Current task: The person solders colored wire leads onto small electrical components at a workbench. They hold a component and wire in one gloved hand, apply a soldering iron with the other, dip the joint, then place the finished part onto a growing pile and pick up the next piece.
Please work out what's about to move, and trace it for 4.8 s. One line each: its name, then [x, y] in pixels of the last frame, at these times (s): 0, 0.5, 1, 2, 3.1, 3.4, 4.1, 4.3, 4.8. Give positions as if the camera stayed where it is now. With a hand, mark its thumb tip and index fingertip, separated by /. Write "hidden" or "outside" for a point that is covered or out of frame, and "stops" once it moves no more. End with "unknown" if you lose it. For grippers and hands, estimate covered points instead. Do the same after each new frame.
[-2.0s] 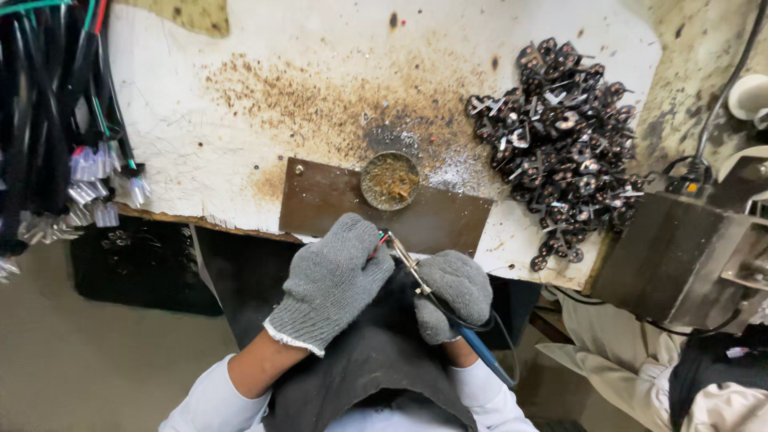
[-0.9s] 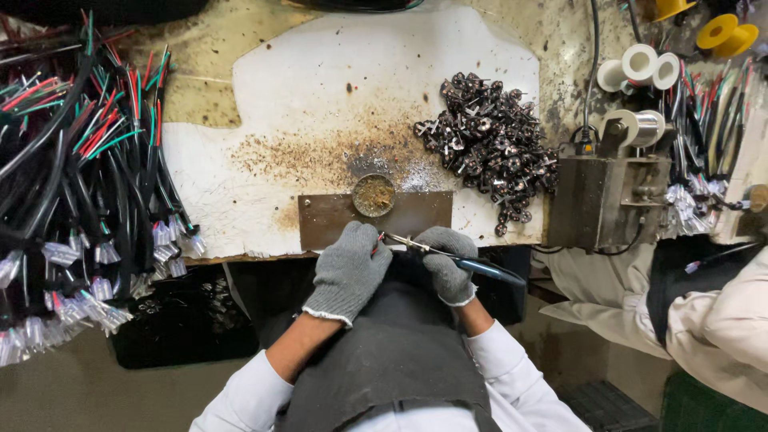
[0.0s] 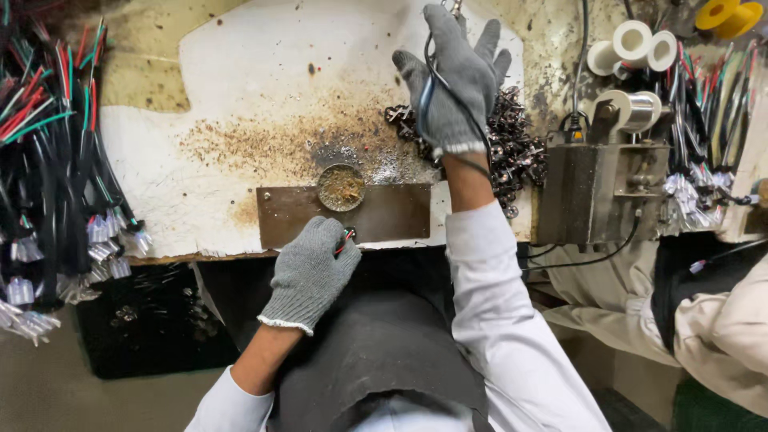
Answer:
blue-handled soldering iron: [434, 70] [414, 143] [390, 179] [527, 262] [401, 236] [379, 271] [387, 248] [398, 245] [429, 263]
black cable with colored leads: [338, 250] [339, 250] [336, 251] [335, 254] [327, 265] [327, 259] hidden hidden hidden
pile of round black components: [486, 150] [489, 150] [487, 157] [461, 164] stops
left hand: [354, 242]/[337, 244] [353, 241]/[338, 243] [352, 245]/[335, 247] [352, 250]/[335, 252] [339, 253]/[324, 260] [339, 250]/[320, 238] unknown
right hand: [394, 46]/[424, 4] [408, 137]/[400, 105] [386, 167]/[372, 141] [516, 232]/[527, 220] [391, 231]/[386, 221] [378, 243]/[369, 226] [361, 232]/[372, 209] [376, 232]/[383, 217] [404, 242]/[416, 221]

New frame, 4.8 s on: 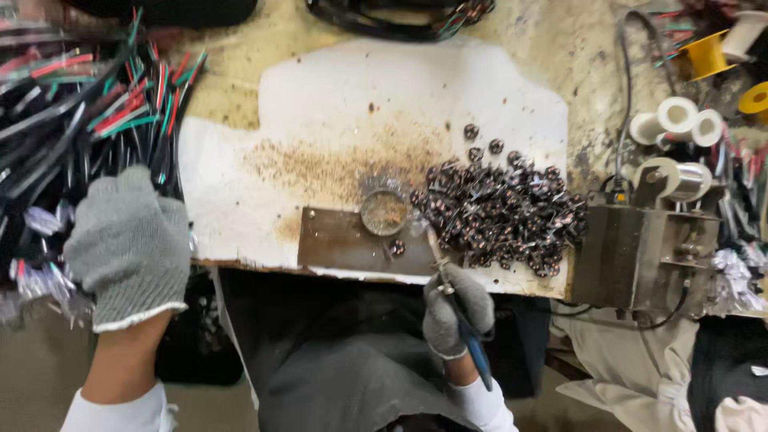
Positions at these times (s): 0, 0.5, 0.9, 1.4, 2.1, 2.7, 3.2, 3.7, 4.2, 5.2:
blue-handled soldering iron: [457, 307] [451, 302] [466, 294] [433, 293] [438, 307] [477, 302] [448, 298] [455, 307] [454, 302] [426, 302]
black cable with colored leads: hidden hidden hidden [100, 125] [383, 302] [353, 303] [384, 307] [375, 312] [376, 323] [351, 282]
small round black component: [396, 248] [396, 248] [396, 248] [396, 248] [396, 248] [396, 248] [396, 248] [396, 248] [396, 248] [390, 266]
left hand: [162, 200]/[149, 207] [171, 169]/[153, 171] [164, 161]/[145, 161] [109, 163]/[102, 151] [381, 308]/[383, 296] [368, 302]/[369, 300] [387, 306]/[389, 313] [390, 314]/[387, 300] [398, 328]/[395, 319] [374, 256]/[368, 256]
right hand: [434, 282]/[449, 264] [431, 277]/[441, 258] [444, 285]/[451, 257] [407, 279]/[413, 253] [405, 292]/[410, 275] [437, 283]/[461, 264] [407, 309]/[431, 267] [412, 310]/[439, 273] [409, 313]/[436, 275] [411, 288]/[404, 274]

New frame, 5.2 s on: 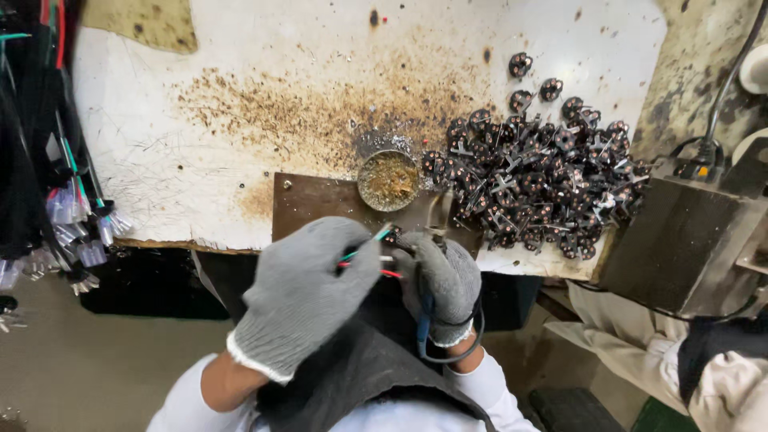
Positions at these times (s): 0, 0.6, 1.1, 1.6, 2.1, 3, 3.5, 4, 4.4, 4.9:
blue-handled soldering iron: [432, 274] [483, 323] [465, 318] [485, 312] [465, 326] [488, 275] [505, 285] [444, 279] [476, 291] [466, 275]
black cable with colored leads: [342, 264] [369, 271] [364, 275] [366, 275] [369, 278] [365, 267] [362, 276] [373, 276] [382, 288] [379, 289]
small round black component: [391, 234] [388, 237] [388, 242] [386, 239] [385, 243] [392, 241] [377, 251] [389, 256] [394, 272] [394, 256]
left hand: [373, 232]/[364, 229] [386, 269]/[378, 251] [390, 267]/[376, 256] [390, 266]/[376, 257] [394, 272]/[379, 263] [393, 259]/[375, 251] [390, 261]/[374, 258] [384, 281]/[377, 256] [386, 298]/[383, 277] [397, 285]/[391, 274]
right hand: [414, 256]/[407, 239] [479, 304]/[458, 305] [435, 309]/[439, 281] [463, 313]/[461, 284] [429, 309]/[439, 290] [455, 270]/[449, 261] [449, 240]/[459, 232] [409, 283]/[419, 266] [425, 293]/[463, 265] [422, 276]/[472, 246]

